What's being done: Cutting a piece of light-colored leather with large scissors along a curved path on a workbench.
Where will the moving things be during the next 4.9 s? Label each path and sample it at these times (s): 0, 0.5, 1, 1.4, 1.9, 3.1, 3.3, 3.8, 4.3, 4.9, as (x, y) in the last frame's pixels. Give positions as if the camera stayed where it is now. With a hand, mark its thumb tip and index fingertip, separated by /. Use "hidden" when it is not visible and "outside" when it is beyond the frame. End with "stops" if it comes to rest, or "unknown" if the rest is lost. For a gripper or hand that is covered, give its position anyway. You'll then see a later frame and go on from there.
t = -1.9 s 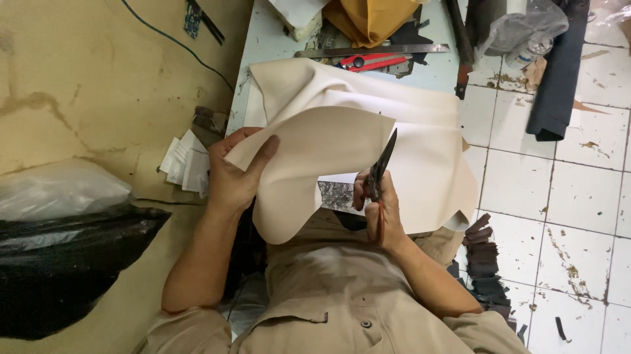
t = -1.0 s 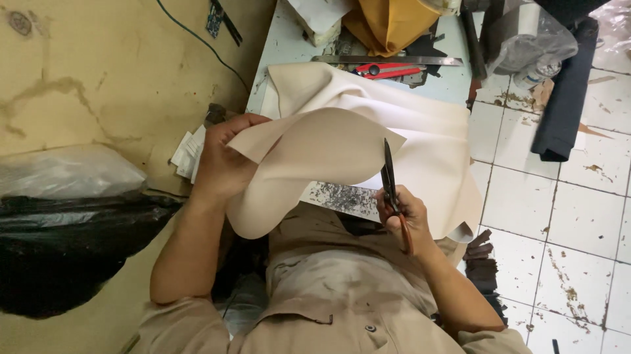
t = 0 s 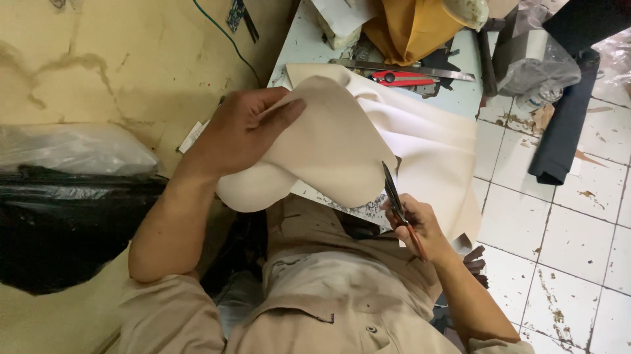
large scissors with orange handles: (397, 208) (397, 211) (391, 213) (391, 215) (390, 214) (383, 208) (384, 205) (384, 203) (392, 206) (398, 199)
rounded cream leather piece: (315, 148) (319, 154) (325, 162) (325, 164) (327, 178) (331, 192) (330, 190) (328, 198) (333, 198) (326, 189)
left hand: (296, 107)/(296, 127) (292, 113)/(295, 132) (301, 121)/(303, 134) (306, 118)/(306, 128) (314, 135)/(313, 142) (339, 155)/(335, 162) (340, 156)/(334, 163) (351, 164)/(341, 175) (357, 171)/(348, 178) (364, 171)/(352, 178)
right hand: (393, 231)/(386, 219) (393, 230)/(389, 223) (390, 233)/(383, 221) (386, 232)/(381, 225) (387, 230)/(384, 226) (380, 224)/(378, 221) (382, 220)/(379, 220) (382, 221)/(377, 218) (390, 219)/(383, 217) (397, 217)/(390, 213)

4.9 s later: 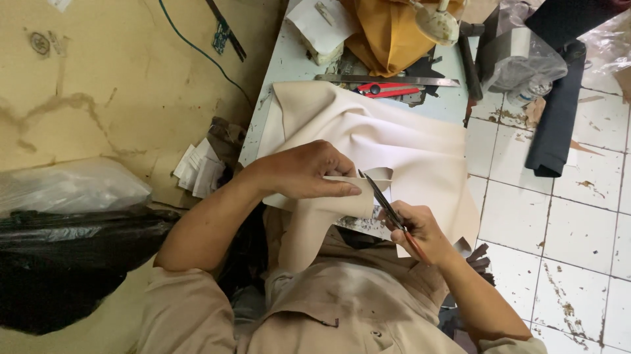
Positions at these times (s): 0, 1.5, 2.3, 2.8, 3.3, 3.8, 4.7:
large scissors with orange handles: (390, 213) (416, 192) (376, 206) (380, 211) (393, 219) (402, 217) (429, 176)
rounded cream leather piece: (317, 210) (337, 166) (338, 206) (336, 214) (334, 221) (334, 223) (354, 173)
left hand: (354, 191)/(342, 197) (298, 132)/(297, 124) (347, 179)/(330, 185) (345, 188)/(336, 192) (350, 203)/(329, 195) (348, 207)/(332, 200) (319, 186)/(321, 170)
right hand: (390, 232)/(384, 227) (381, 213)/(398, 199) (373, 226)/(369, 218) (373, 232)/(372, 222) (389, 244)/(386, 228) (396, 242)/(397, 229) (394, 174)/(403, 161)

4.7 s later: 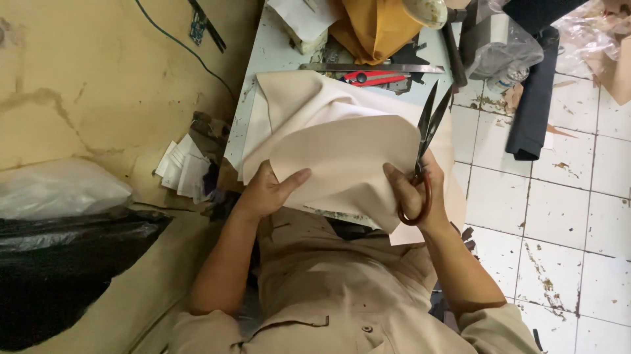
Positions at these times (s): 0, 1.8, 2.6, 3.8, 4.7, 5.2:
large scissors with orange handles: (420, 162) hidden (449, 131) (354, 162) (406, 160) (390, 218)
rounded cream leather piece: (345, 162) outside outside hidden hidden hidden
large cream leather sheet: (350, 106) (350, 106) (350, 106) (352, 131) (340, 138) (342, 153)
thin cream leather strip: hidden (354, 168) (354, 168) (348, 213) (355, 213) (355, 213)
left hand: (310, 177)/(311, 161) outside (327, 117)/(318, 97) (263, 180)/(246, 183) (268, 158)/(255, 148) (254, 187)/(234, 162)
right hand: (385, 162)/(394, 149) outside (428, 126)/(444, 125) (359, 177)/(355, 153) (382, 165)/(408, 155) (396, 237)/(389, 213)

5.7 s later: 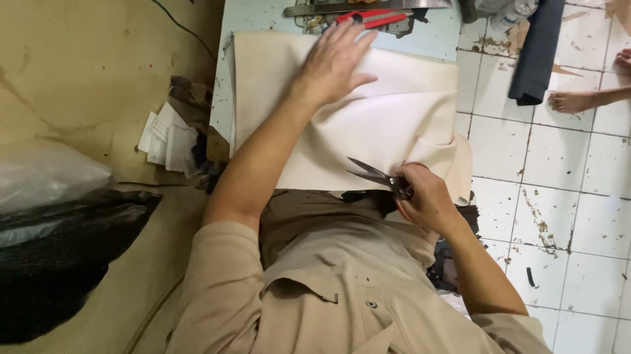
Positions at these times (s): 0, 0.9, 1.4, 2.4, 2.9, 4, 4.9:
large scissors with orange handles: (393, 182) (410, 198) (407, 245) (382, 214) (381, 211) (396, 215) (399, 202)
left hand: (375, 79)/(375, 32) (253, 172)/(232, 181) (300, 186)/(299, 191) (382, 179)/(373, 180) (384, 178)/(375, 185) (377, 181)/(369, 167) (373, 188)/(365, 170)
right hand: (401, 194)/(392, 175) (396, 214)/(408, 200) (416, 250)/(389, 256) (388, 218)/(363, 212) (390, 215)/(364, 210) (397, 219)/(382, 222) (395, 207)/(386, 211)

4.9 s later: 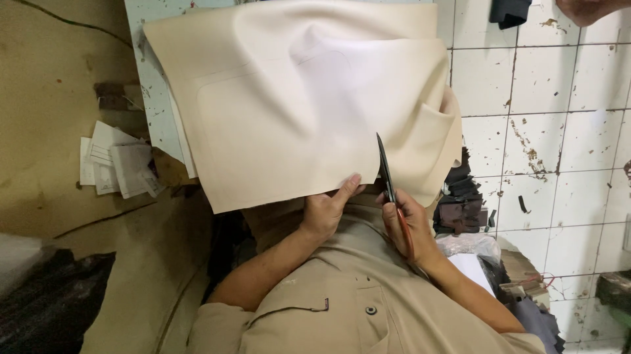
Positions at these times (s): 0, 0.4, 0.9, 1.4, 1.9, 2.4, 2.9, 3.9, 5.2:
large scissors with orange handles: (390, 195) (389, 178) (389, 178) (389, 159) (384, 139) (386, 139) (386, 127) (401, 97) (416, 74)
left hand: (359, 180)/(346, 159) (345, 177)/(332, 158) (343, 179)/(333, 160) (346, 184)/(342, 169) (346, 182)/(341, 164) (326, 179)/(311, 160) (328, 183)/(304, 156) (327, 181)/(305, 157) (324, 187)/(316, 175)
right hand: (386, 202)/(377, 205) (386, 182)/(374, 188) (385, 183)/(377, 189) (384, 166)/(379, 180) (381, 144)/(378, 166) (383, 145)/(379, 166) (380, 132)/(376, 148) (400, 94)/(398, 121) (415, 79)/(410, 99)

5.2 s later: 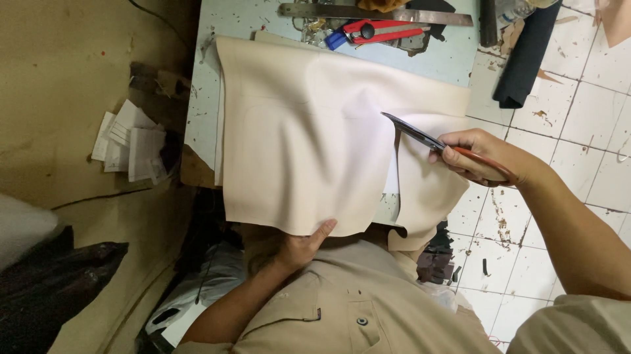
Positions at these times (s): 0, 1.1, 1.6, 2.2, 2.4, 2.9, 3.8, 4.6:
large scissors with orange handles: (442, 148) (461, 129) (454, 180) (461, 186) (456, 210) (432, 203) (432, 199) (427, 185)
large cream leather sheet: (330, 138) (342, 161) (330, 167) stops
left hand: (334, 224)/(328, 210) (243, 211)/(220, 197) (237, 218)/(222, 202) (303, 246)/(290, 226) (304, 245)/(288, 223) (305, 253)/(291, 228) (307, 254)/(294, 231) (315, 248)/(310, 240)
right hand: (441, 153)/(431, 167) (441, 142)/(458, 128) (442, 195)/(449, 173) (453, 201)/(454, 187) (451, 230)/(450, 220) (430, 210)/(429, 218) (422, 210)/(427, 208) (425, 201)/(407, 190)

